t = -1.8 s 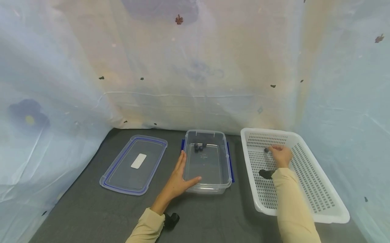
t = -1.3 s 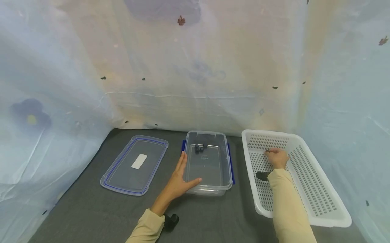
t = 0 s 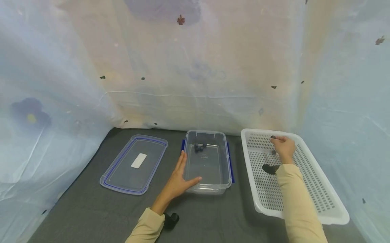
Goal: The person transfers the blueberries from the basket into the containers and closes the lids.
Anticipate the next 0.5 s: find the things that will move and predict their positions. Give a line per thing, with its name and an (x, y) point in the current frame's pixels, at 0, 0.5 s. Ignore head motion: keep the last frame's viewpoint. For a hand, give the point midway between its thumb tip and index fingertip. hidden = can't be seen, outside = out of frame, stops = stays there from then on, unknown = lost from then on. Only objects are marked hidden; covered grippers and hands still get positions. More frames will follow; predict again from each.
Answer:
dark blueberry: (273, 137) (270, 127)
right hand: (272, 139) (269, 129)

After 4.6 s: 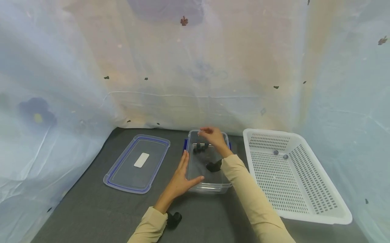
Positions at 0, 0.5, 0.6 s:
right hand: (197, 131) (219, 118) (224, 118)

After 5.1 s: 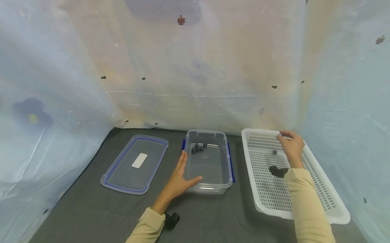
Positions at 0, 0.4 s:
blueberry: (280, 136) (266, 123)
right hand: (278, 133) (264, 122)

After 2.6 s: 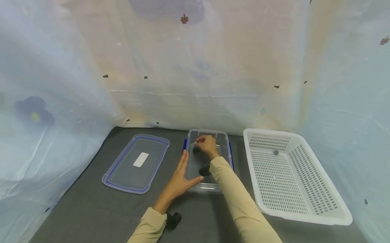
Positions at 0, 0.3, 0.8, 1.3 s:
right hand: (194, 143) (193, 145) (194, 143) (199, 128)

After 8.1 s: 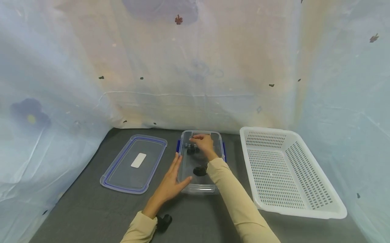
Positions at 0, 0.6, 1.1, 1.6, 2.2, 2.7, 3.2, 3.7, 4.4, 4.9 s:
blueberry: (191, 138) (188, 147) (188, 145) hidden hidden hidden hidden hidden hidden hidden
clear plastic lid with blue rim: (135, 164) (135, 164) (135, 164) (135, 164) (135, 164) (135, 164) (135, 164) (131, 161) (130, 148) (151, 136)
left hand: (184, 167) (185, 168) (185, 168) (180, 161) (141, 146) (123, 155) (117, 159) (107, 160) (101, 150) (124, 139)
right hand: (189, 139) (187, 147) (187, 142) (188, 127) (154, 142) (146, 159) (151, 163) (151, 162) (154, 146) (174, 128)

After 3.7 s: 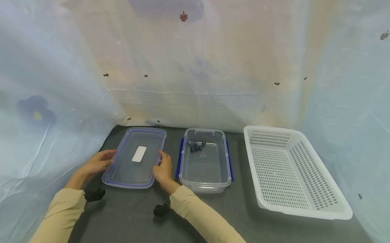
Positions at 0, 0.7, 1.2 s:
clear plastic lid with blue rim: (135, 158) (134, 145) (155, 134)
left hand: (111, 157) (106, 147) (128, 137)
right hand: (155, 159) (157, 143) (178, 126)

